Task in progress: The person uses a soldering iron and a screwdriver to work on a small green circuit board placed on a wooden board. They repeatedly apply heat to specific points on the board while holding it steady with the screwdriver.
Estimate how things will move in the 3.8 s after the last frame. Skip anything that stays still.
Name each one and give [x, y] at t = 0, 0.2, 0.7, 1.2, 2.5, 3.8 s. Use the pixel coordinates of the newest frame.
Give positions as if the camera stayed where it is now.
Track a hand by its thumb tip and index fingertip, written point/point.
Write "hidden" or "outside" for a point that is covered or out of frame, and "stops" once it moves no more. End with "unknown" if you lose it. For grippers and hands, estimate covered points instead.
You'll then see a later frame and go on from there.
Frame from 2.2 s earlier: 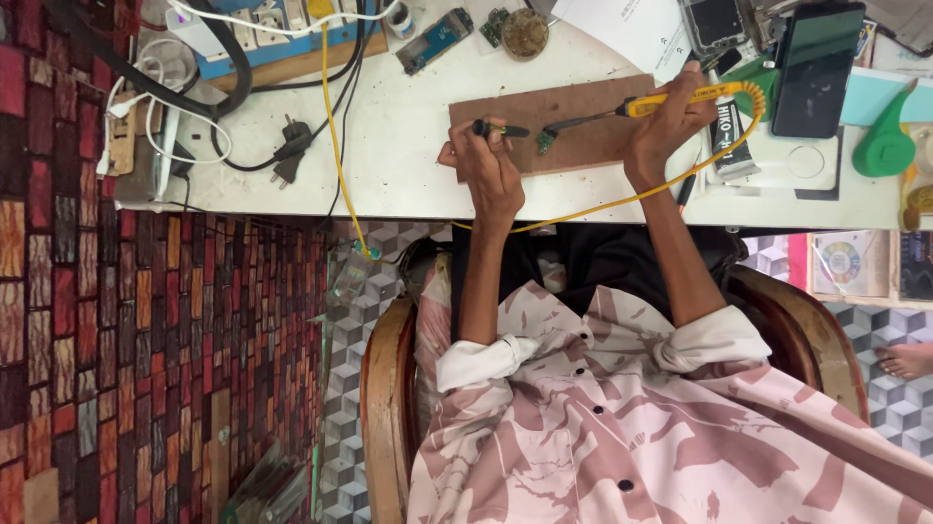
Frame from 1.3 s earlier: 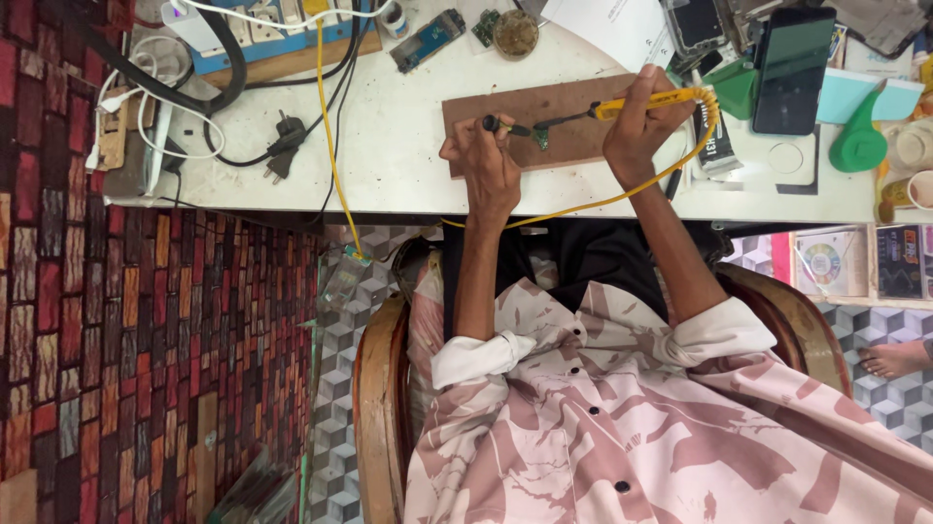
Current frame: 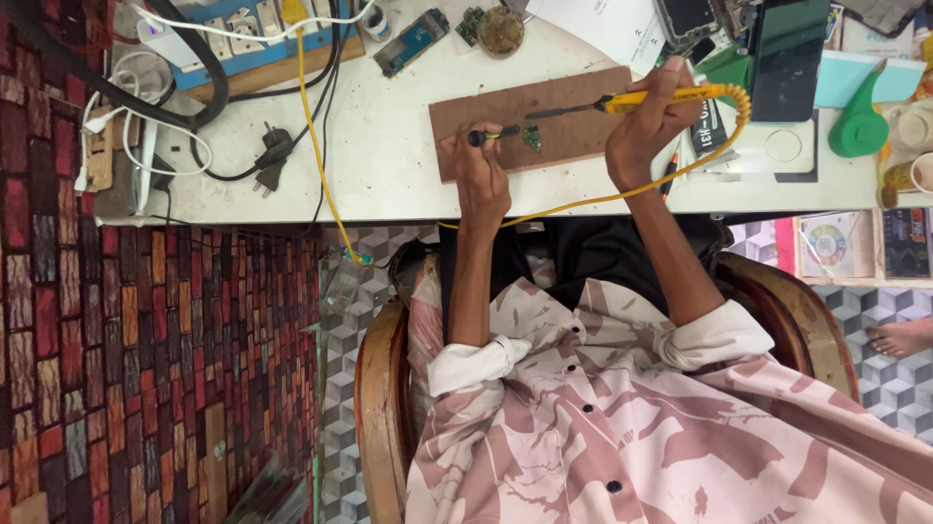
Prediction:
yellow soldering iron: [631, 100] [643, 98] [662, 98] [672, 103] [663, 111] [576, 58]
black and yellow screwdriver: [497, 134] [497, 142] [474, 151] [473, 112] [472, 161] [478, 148]
small green circuit board: [532, 138] [530, 137] [513, 123] [515, 124] [519, 140] [517, 147]
left hand: [488, 135]/[499, 129] [487, 147]/[495, 138] [469, 157]/[476, 145] [471, 116]/[475, 109] [464, 169]/[473, 160] [471, 145]/[477, 149]
right hand: [676, 64]/[639, 101] [701, 68]/[657, 96] [727, 75]/[681, 90] [738, 82]/[682, 102] [725, 104]/[678, 105] [581, 55]/[574, 59]

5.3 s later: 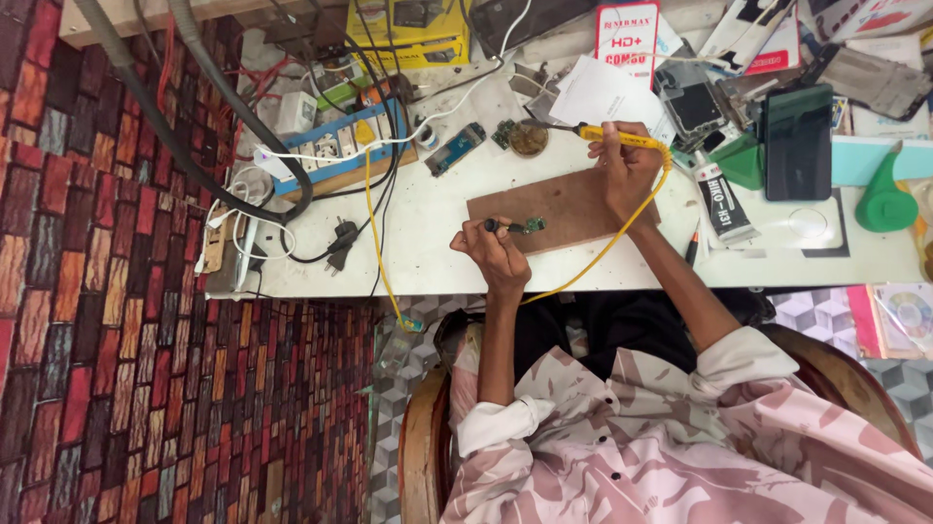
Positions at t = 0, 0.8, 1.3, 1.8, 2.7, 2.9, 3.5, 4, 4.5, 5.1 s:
yellow soldering iron: [592, 132] [579, 147] [579, 152] [582, 155] [583, 152] stops
black and yellow screwdriver: [507, 227] [489, 226] [489, 246] [467, 251] [467, 245] [472, 252] [485, 254] [505, 234] [483, 235] [483, 235]
small green circuit board: [534, 226] [534, 226] [524, 237] [518, 239] [512, 236] [516, 238] [528, 233] [536, 232] [532, 232] [520, 228]
left hand: [500, 223]/[508, 225] [474, 226]/[479, 222] [481, 250]/[488, 248] [459, 257]/[465, 250] [461, 250]/[463, 245] [465, 258]/[466, 250] [480, 261]/[482, 253] [498, 240]/[499, 231] [479, 240]/[478, 234] [478, 240]/[478, 233]
right hand: [607, 125]/[603, 128] [584, 146]/[585, 144] [583, 150]/[585, 151] [586, 150]/[585, 152] [590, 150]/[589, 150] [590, 149]/[590, 151] [591, 149]/[589, 151] [593, 147]/[591, 147] stops

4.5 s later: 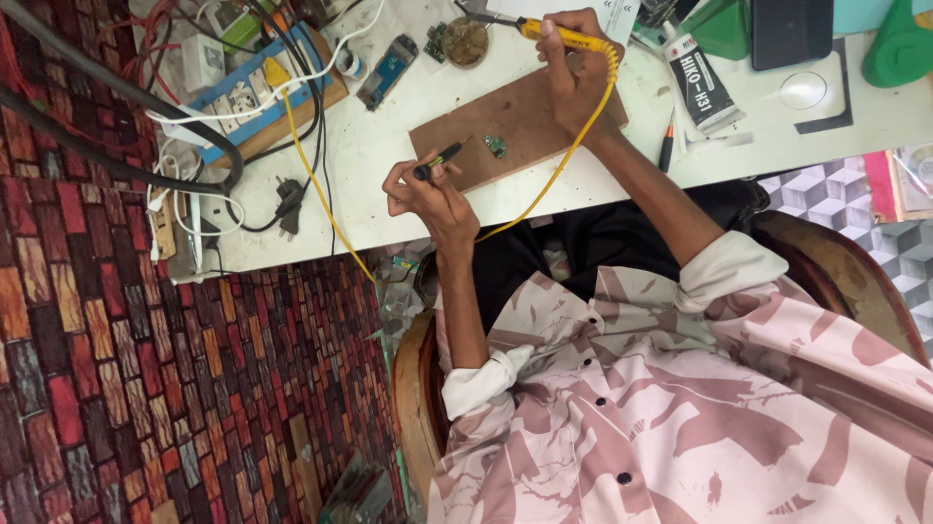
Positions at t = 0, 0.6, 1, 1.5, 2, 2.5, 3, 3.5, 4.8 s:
yellow soldering iron: [539, 31] [542, 27] [551, 24] [561, 25] [564, 25] [617, 84] [601, 70] stops
black and yellow screwdriver: [440, 159] [440, 159] [430, 163] [439, 136] [440, 137] [447, 133] [448, 131] [449, 129] [454, 127]
left hand: [434, 166]/[436, 158] [433, 167]/[436, 158] [416, 166]/[428, 157] [427, 139]/[439, 134] [434, 141]/[443, 139] [443, 144]/[446, 130] [443, 142]/[445, 125] [442, 134]/[448, 125] [448, 137]/[452, 123]
right hand: [547, 27]/[546, 28] [552, 26]/[551, 24] [564, 28]/[564, 19] [577, 31]/[575, 20] [581, 29]/[574, 21] [664, 44]/[639, 66] [647, 25]/[621, 53] [634, 27]/[611, 54] [632, 23]/[613, 50]

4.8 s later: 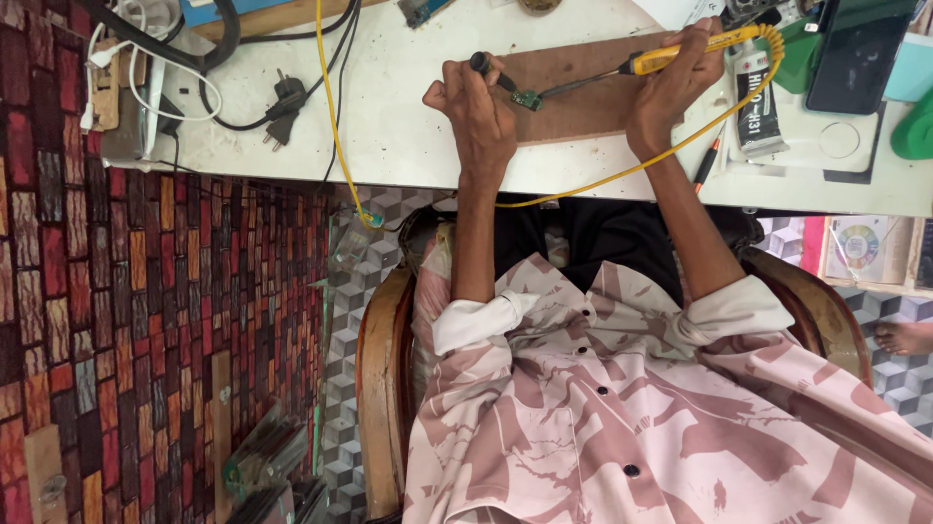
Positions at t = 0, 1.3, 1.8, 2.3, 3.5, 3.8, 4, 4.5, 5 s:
yellow soldering iron: [653, 60] [594, 47] [579, 40] [641, 4] [584, 22] [585, 24] [656, 29] [653, 49] [639, 58]
black and yellow screwdriver: [497, 77] [492, 73] [488, 78] [488, 75] [478, 77] stops
right hand: [706, 24]/[676, 48] [574, 53]/[598, 50] [567, 39]/[594, 47] outside/[652, 5] [586, 39]/[590, 22] [595, 36]/[597, 24] [706, 24]/[674, 19] [712, 17]/[669, 39] [691, 29]/[652, 46]

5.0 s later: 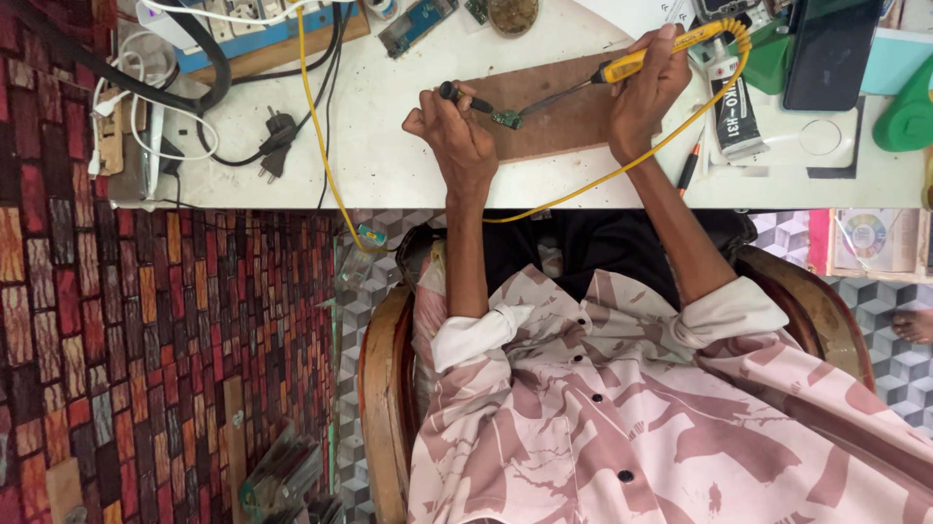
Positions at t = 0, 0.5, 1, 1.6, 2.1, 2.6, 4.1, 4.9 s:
yellow soldering iron: [624, 67] [626, 65] [624, 66] [625, 61] [609, 60] [565, 42] [555, 54] [563, 53]
right hand: [672, 35]/[636, 54] [672, 32]/[638, 53] [667, 34]/[635, 55] [670, 28]/[637, 49] [637, 23]/[619, 52] [564, 18]/[573, 33] [532, 49]/[557, 52] [538, 57]/[568, 58]

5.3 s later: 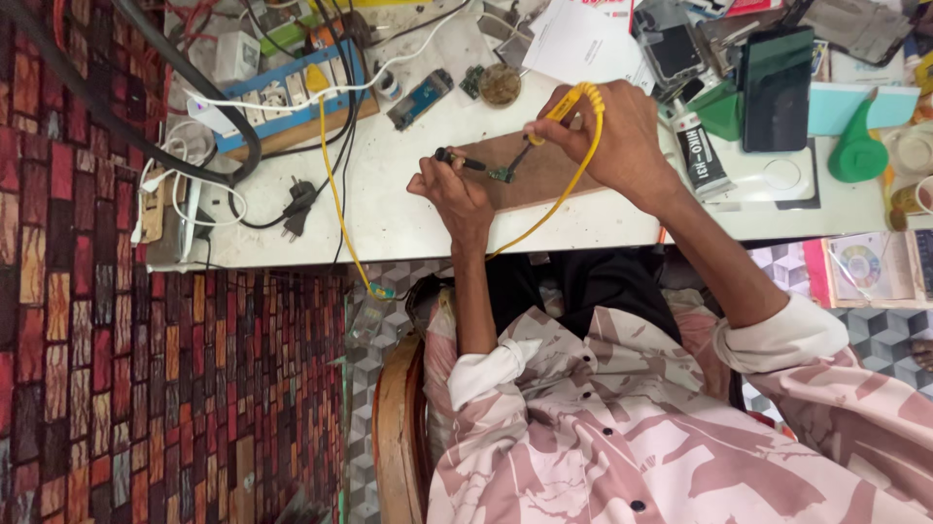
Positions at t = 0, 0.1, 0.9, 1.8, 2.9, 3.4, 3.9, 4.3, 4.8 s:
yellow soldering iron: [547, 125] [547, 122] [616, 80] [557, 97] [612, 116] [598, 128] stops
right hand: [529, 127]/[549, 123] [526, 116]/[550, 118] [656, 57]/[633, 79] [560, 101]/[559, 88] [658, 86]/[623, 103] [627, 97]/[601, 119] [628, 98]/[605, 120] stops

